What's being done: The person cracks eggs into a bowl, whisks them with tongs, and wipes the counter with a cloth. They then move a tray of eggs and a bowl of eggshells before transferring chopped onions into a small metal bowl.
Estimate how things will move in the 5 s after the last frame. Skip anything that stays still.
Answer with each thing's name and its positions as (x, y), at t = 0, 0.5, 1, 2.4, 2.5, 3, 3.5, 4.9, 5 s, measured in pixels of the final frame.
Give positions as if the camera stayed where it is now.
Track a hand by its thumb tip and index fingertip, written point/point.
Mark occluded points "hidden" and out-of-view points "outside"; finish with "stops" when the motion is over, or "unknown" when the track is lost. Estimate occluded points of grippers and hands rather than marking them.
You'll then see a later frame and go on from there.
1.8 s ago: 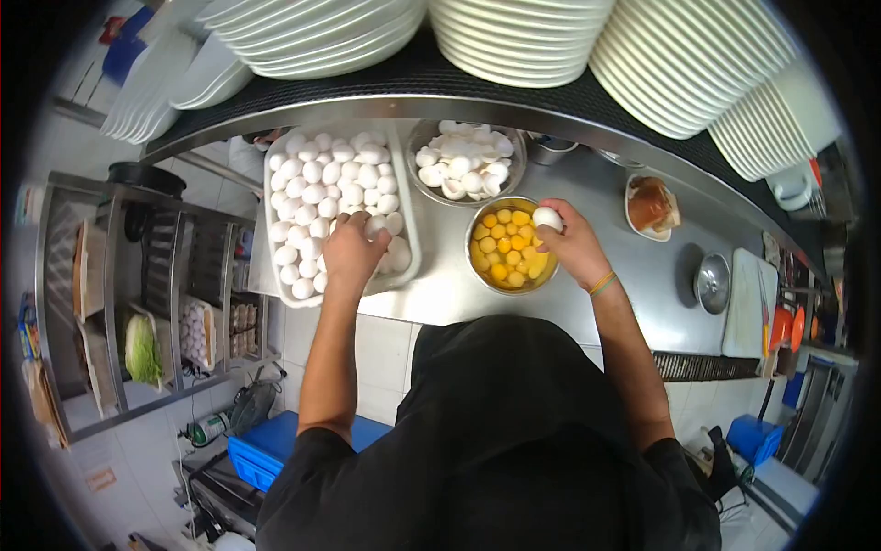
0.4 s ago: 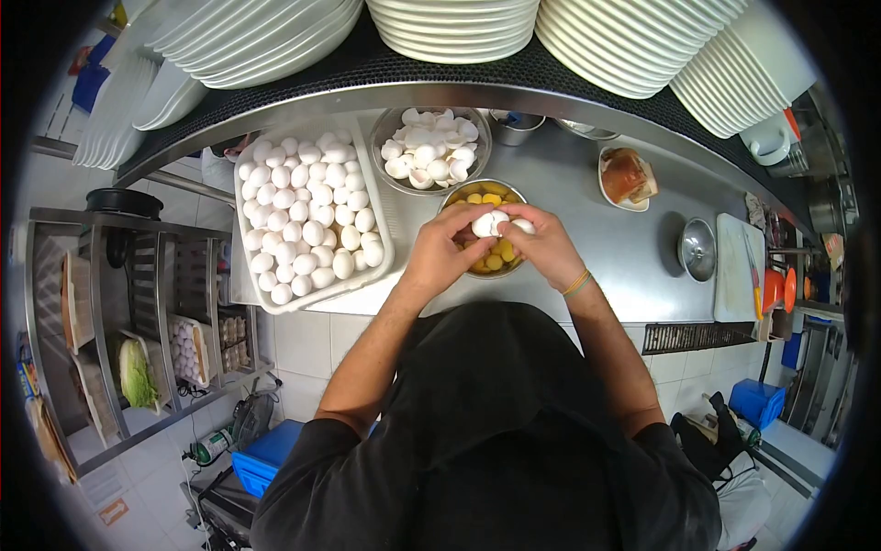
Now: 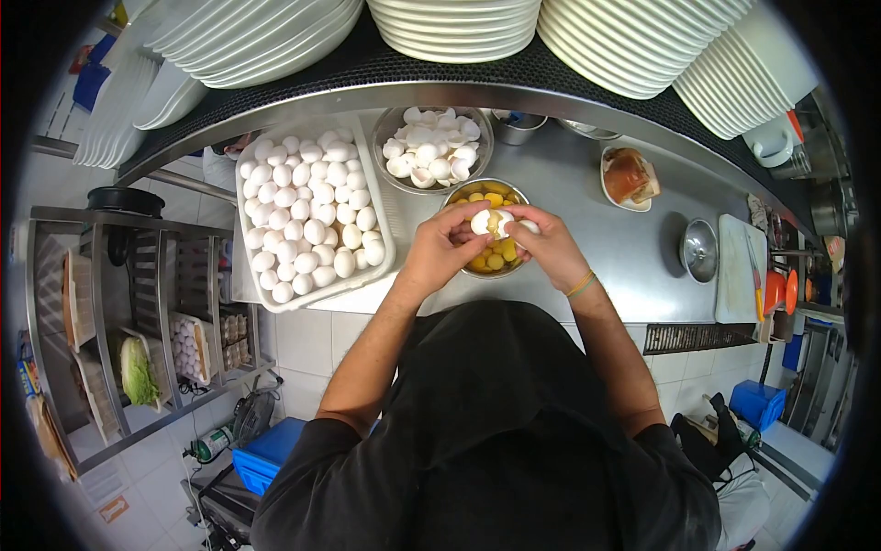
white egg: (527, 229) (525, 230) (462, 143) (548, 183) (528, 196) (525, 221) (516, 231) (517, 237) (519, 239)
white egg: (491, 223) (491, 223) (428, 147) hidden hidden hidden hidden hidden hidden
white egg: hidden hidden hidden (472, 205) (484, 206) (485, 220) stops
left hand: (489, 240)/(489, 206) (474, 242)/(487, 213) (425, 168)/(409, 140) (484, 219)/(469, 189) (495, 222)/(483, 189) (492, 236)/(486, 202) (488, 238)/(487, 210) (478, 237)/(482, 210) (472, 241)/(481, 214)
right hand: (506, 225)/(499, 214) (512, 231)/(505, 206) (452, 149)/(454, 119) (524, 200)/(552, 149) (513, 209)/(535, 166) (515, 218)/(510, 202) (494, 231)/(492, 216) (499, 237)/(498, 213) (502, 240)/(500, 214)

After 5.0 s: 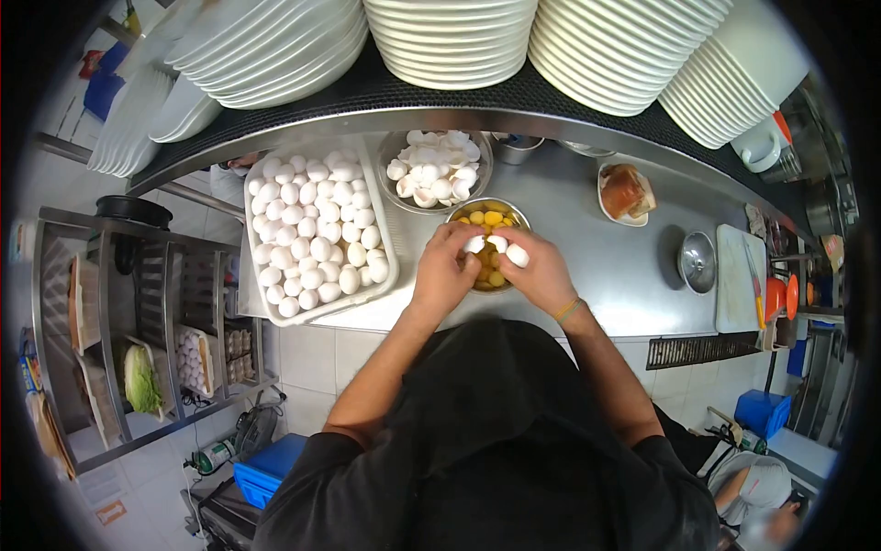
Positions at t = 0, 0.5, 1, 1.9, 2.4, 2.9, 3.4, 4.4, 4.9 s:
white egg: (518, 255) (485, 172) (494, 176) (531, 228) (509, 229) (517, 242) (522, 243) (470, 179) (552, 216)
white egg: (485, 244) (440, 174) hidden hidden hidden hidden hidden hidden hidden
white egg: hidden hidden hidden (418, 228) (483, 236) (487, 241) (491, 237) (430, 167) hidden
left hand: (472, 258)/(481, 232) (408, 195)/(398, 171) (330, 242)/(317, 226) (429, 238)/(417, 213) (496, 247)/(483, 219) (495, 255)/(484, 223) (486, 248)/(482, 228) (409, 171)/(398, 151) (318, 250)/(306, 233)
right hand: (501, 256)/(498, 232) (480, 183)/(483, 156) (473, 178)/(484, 150) (525, 236)/(532, 208) (502, 244)/(511, 208) (495, 243)/(492, 228) (501, 245)/(499, 227) (461, 187)/(462, 160) (534, 212)/(540, 200)

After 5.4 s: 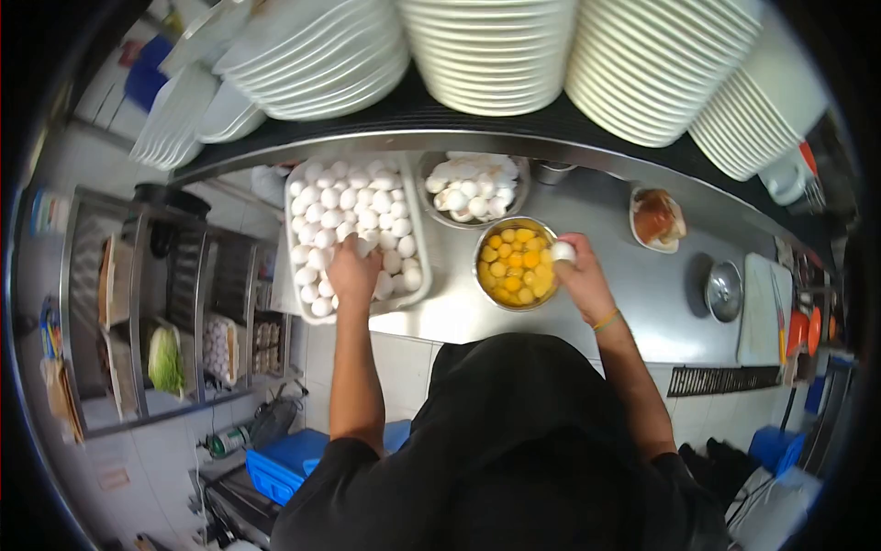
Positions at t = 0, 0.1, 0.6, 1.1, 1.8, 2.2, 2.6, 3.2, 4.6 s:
white egg: (563, 253) (559, 259) (551, 249) (554, 263) (557, 266) (522, 179) (530, 190) (547, 219) (543, 264)
white egg: (365, 245) (385, 245) (520, 253) (519, 262) (516, 260) (471, 176) hidden hidden hidden
white egg: hidden hidden hidden hidden hidden hidden hidden (348, 279) (516, 259)
left hand: (373, 254)/(355, 237) (399, 255)/(385, 232) (526, 271)/(522, 232) (520, 278)/(523, 242) (494, 278)/(502, 244) (444, 189)/(430, 166) (408, 230)/(395, 205) (355, 293)/(346, 272) (515, 276)/(519, 241)
right hand: (556, 260)/(556, 239) (553, 267)/(554, 245) (538, 264)/(553, 226) (536, 264)/(535, 252) (542, 266)/(545, 248) (505, 181)/(514, 166) (507, 189)/(521, 167) (539, 224)/(542, 203) (522, 263)/(522, 243)

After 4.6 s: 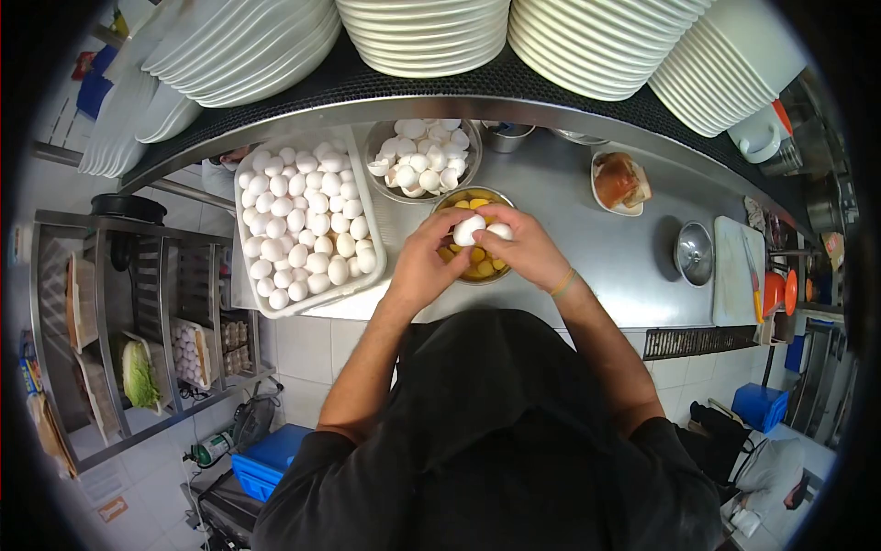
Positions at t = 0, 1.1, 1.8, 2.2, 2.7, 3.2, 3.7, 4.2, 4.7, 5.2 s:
white egg: (500, 233) (512, 231) (453, 141) (506, 162) (530, 213) (478, 216) (504, 228) (500, 233) (502, 233) (508, 234)
white egg: hidden hidden hidden hidden (317, 261) (461, 216) (468, 223) stops
left hand: (470, 248)/(471, 211) (430, 226)/(423, 204) (352, 214)/(341, 190) (312, 287)/(290, 280) (324, 267)/(315, 255) (472, 233)/(461, 197) (470, 242)/(467, 208) (472, 238)/(464, 216) (473, 236)/(463, 214) (451, 237)/(453, 211)
right hand: (476, 234)/(475, 213) (502, 229)/(498, 201) (445, 147)/(446, 120) (497, 148)/(499, 143) (524, 223)/(523, 200) (474, 236)/(486, 188) (482, 230)/(480, 210) (477, 235)/(479, 211) (480, 233)/(481, 211) (495, 236)/(489, 214)

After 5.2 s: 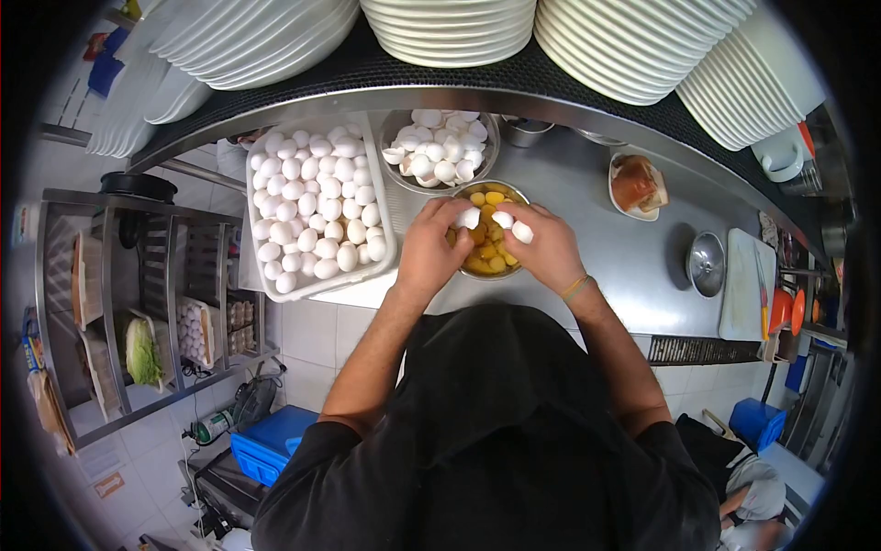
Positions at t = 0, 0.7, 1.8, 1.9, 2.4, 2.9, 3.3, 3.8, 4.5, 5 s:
white egg: (522, 231) (472, 138) (512, 195) (533, 192) (538, 205) (520, 229) (526, 227) (500, 167) (533, 175) (522, 193)
white egg: (485, 219) (435, 139) hidden hidden hidden hidden hidden hidden hidden hidden
white egg: hidden hidden (420, 209) (463, 207) (492, 221) (489, 222) (488, 219) (456, 157) hidden hidden
left hand: (463, 231)/(467, 204) (419, 153)/(410, 129) (427, 225)/(414, 196) (470, 225)/(456, 194) (496, 239)/(489, 207) (487, 238)/(480, 212) (479, 236)/(475, 211) (430, 173)/(423, 146) (283, 258)/(267, 242) (279, 272)/(264, 276)
right hand: (509, 233)/(504, 210) (460, 140)/(465, 114) (500, 213)/(513, 171) (513, 213)/(537, 156) (525, 212)/(530, 188) (498, 230)/(496, 214) (502, 231)/(500, 211) (487, 174)/(490, 149) (521, 173)/(526, 158) (515, 201)/(513, 181)

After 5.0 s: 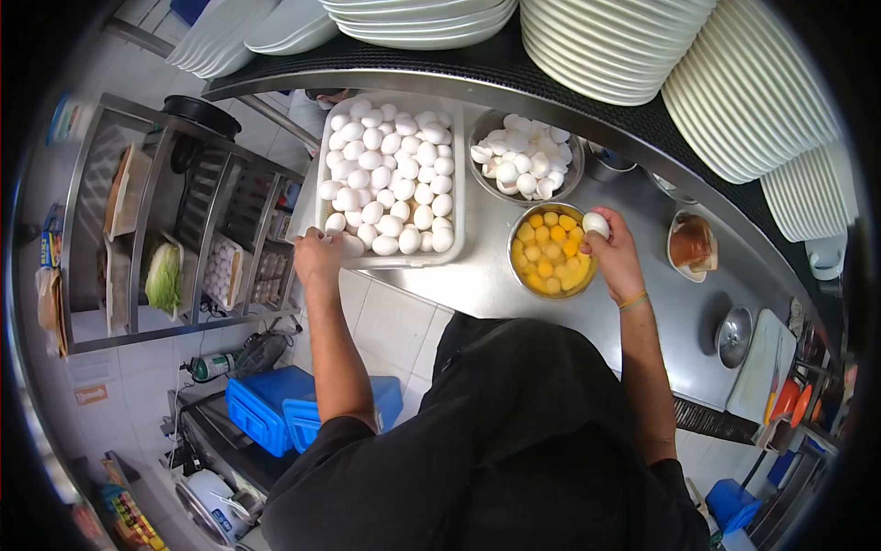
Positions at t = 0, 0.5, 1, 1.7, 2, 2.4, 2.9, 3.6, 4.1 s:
white egg: (596, 226) (593, 242) (616, 248) (594, 260) (587, 264) (586, 264) (594, 265) (544, 158) (584, 202)
white egg: hidden (341, 230) (562, 228) (567, 249) (562, 252) (560, 250) (565, 249) (521, 147) hidden
left hand: (338, 237)/(320, 236) (353, 235)/(334, 216) (561, 249)/(566, 212) (565, 268)/(577, 234) (559, 263)/(561, 238) (555, 262)/(562, 239) (539, 258)/(562, 241) (515, 160)/(506, 134) (342, 229)/(330, 216)
right hand: (589, 232)/(591, 212) (588, 245)/(594, 225) (587, 259)/(623, 223) (573, 256)/(574, 238) (567, 260)/(571, 240) (567, 260)/(569, 242) (579, 262)/(581, 239) (540, 161)/(547, 137) (560, 194)/(574, 179)

